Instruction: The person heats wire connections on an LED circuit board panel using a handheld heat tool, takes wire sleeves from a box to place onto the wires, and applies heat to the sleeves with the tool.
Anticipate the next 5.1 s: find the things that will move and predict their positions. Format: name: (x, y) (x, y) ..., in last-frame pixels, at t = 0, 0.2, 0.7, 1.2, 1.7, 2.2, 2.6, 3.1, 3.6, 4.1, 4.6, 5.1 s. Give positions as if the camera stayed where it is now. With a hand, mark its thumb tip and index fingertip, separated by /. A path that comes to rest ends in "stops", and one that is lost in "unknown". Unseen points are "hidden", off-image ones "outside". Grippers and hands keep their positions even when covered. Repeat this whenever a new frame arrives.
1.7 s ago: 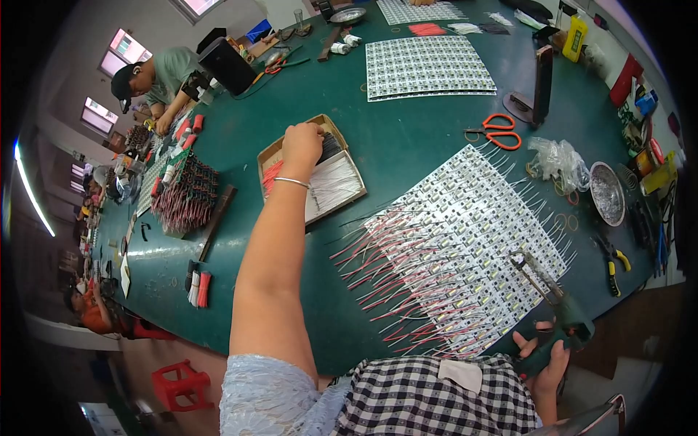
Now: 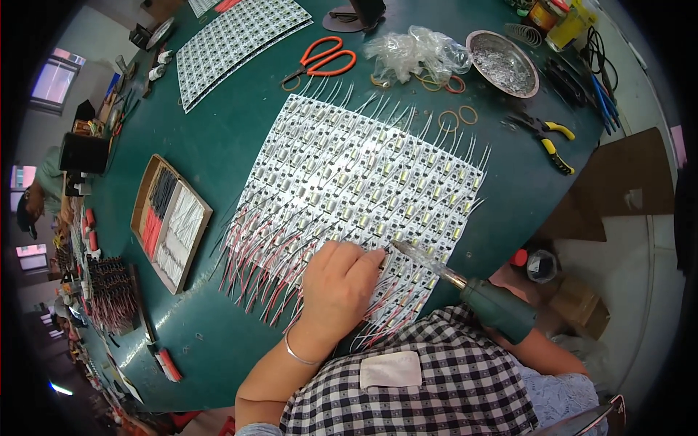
green soldering gun: (483, 298) (481, 300) (503, 297) (518, 290) (505, 295) (508, 299) (522, 296) (510, 303) (518, 303) (523, 311) (516, 310) (507, 315)
left hand: (368, 265)/(378, 256) (369, 264)/(379, 255) (370, 262)/(378, 254) (385, 277)/(395, 266) (385, 273)/(395, 263) (382, 272)/(397, 264) (391, 278)/(402, 268) (401, 279)/(410, 268) (400, 277)/(410, 270) (411, 286)/(420, 275) (413, 285)/(425, 277) (410, 286)/(427, 279)
right hand: (472, 311)/(465, 292) (475, 316)/(468, 295) (491, 305)/(487, 285) (506, 312)/(499, 296) (491, 305)/(488, 291) (489, 307)/(488, 292) (503, 311)/(501, 295) (495, 314)/(498, 300) (501, 316)/(502, 293) (503, 329)/(506, 306) (502, 327)/(507, 305) (500, 316)/(495, 308)

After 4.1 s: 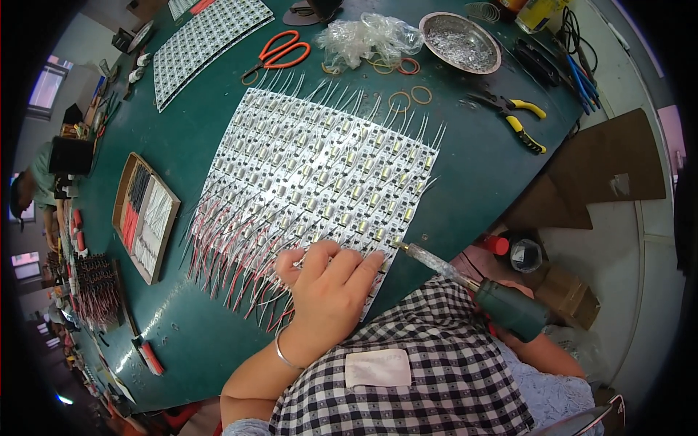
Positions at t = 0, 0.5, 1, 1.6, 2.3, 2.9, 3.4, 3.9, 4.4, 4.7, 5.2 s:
green soldering gun: (496, 300) (488, 299) (480, 304) (512, 269) (469, 160) (438, 116) (451, 117) (463, 123) (443, 115) (416, 79) (321, 83)
bunch of short white wires: hidden hidden hidden hidden hidden hidden hidden (167, 177) (190, 217) (220, 219) (213, 203)
left hand: (363, 270)/(372, 258) (367, 269)/(379, 261) (366, 270)/(381, 263) (371, 284)/(378, 269) (163, 212)/(159, 198) (182, 185)/(184, 180) (176, 189)/(176, 188) (168, 192)/(171, 189) (188, 230)/(185, 218) (221, 232)/(221, 220) (332, 232)/(331, 219)
right hand: (474, 319)/(476, 294) (473, 316)/(477, 293) (472, 306)/(466, 296) (490, 296)/(480, 275) (478, 199)/(462, 168) (454, 158)/(433, 147) (475, 163)/(458, 159) (494, 171)/(468, 166) (466, 167)/(434, 164) (440, 140)/(416, 118) (354, 120)/(347, 71)

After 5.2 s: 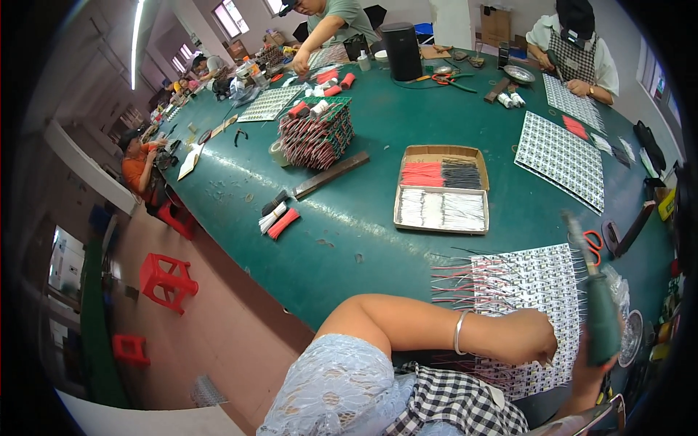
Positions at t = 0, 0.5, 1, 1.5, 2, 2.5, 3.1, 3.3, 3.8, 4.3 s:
green soldering gun: (599, 305) (612, 293) (623, 281) (586, 306) (554, 310) (549, 306) (565, 309) (565, 312) (589, 318) (565, 331)
bunch of short white wires: (513, 274) (517, 261) (520, 250) (515, 263) (515, 266) (515, 266) (518, 265) (513, 255) (529, 261) (514, 282)
left hand: (539, 363)/(541, 357) (506, 275)/(517, 272) (506, 243)/(517, 242) (506, 260)/(513, 260) (506, 261)/(512, 261) (508, 261)/(512, 262) (510, 262)/(513, 261) (504, 256)/(511, 253) (515, 275)/(515, 273) (503, 277)/(514, 275)

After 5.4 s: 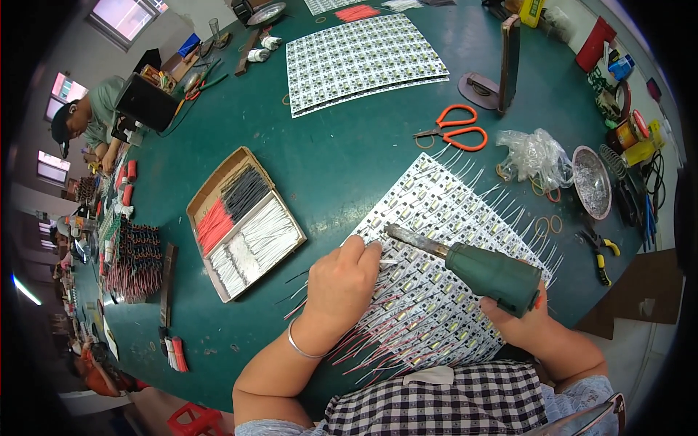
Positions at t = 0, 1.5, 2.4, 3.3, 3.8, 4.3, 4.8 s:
green soldering gun: (474, 266) (521, 247) (480, 277) (503, 267) (522, 266) (495, 294) (485, 298)
bunch of short white wires: (385, 263) (353, 273) (393, 275) (391, 272) (401, 291) (404, 286) (405, 285)
left hand: (367, 264)/(373, 248) (340, 277)/(349, 262) (376, 275)/(384, 260) (375, 273)/(383, 261) (381, 290)/(393, 275) (385, 286)/(396, 274) (390, 284)/(397, 271)
right hand: (474, 306)/(478, 273) (522, 287)/(518, 253) (483, 313)/(483, 288) (507, 306)/(501, 275) (521, 311)/(516, 275) (497, 328)/(497, 304) (490, 331)/(488, 310)

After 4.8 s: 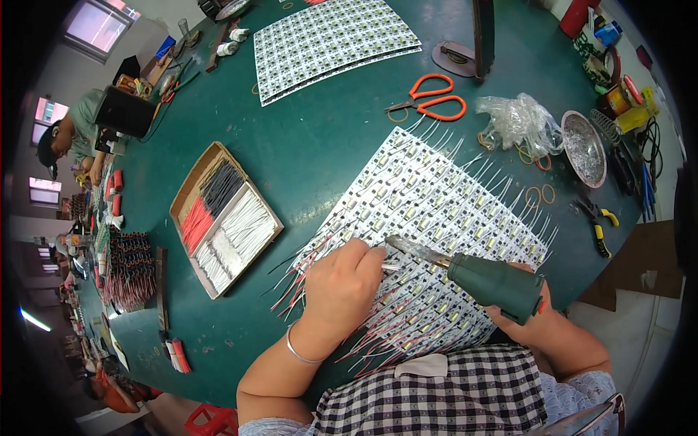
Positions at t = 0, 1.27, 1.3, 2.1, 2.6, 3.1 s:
green soldering gun: (476, 276) (505, 288) (502, 286) (509, 286) (524, 279) (527, 294)
bunch of short white wires: (388, 267) (401, 279) (401, 279) (402, 278) (370, 276) (413, 284)
left hand: (373, 267)/(379, 254) (386, 279)/(395, 263) (384, 278)/(395, 263) (382, 279)/(393, 266) (357, 281)/(364, 264) (395, 283)/(405, 270)
right hand: (483, 311)/(480, 289) (504, 319)/(502, 299) (501, 319)/(499, 301) (497, 322)/(495, 301) (514, 318)/(515, 285) (517, 328)/(518, 307)

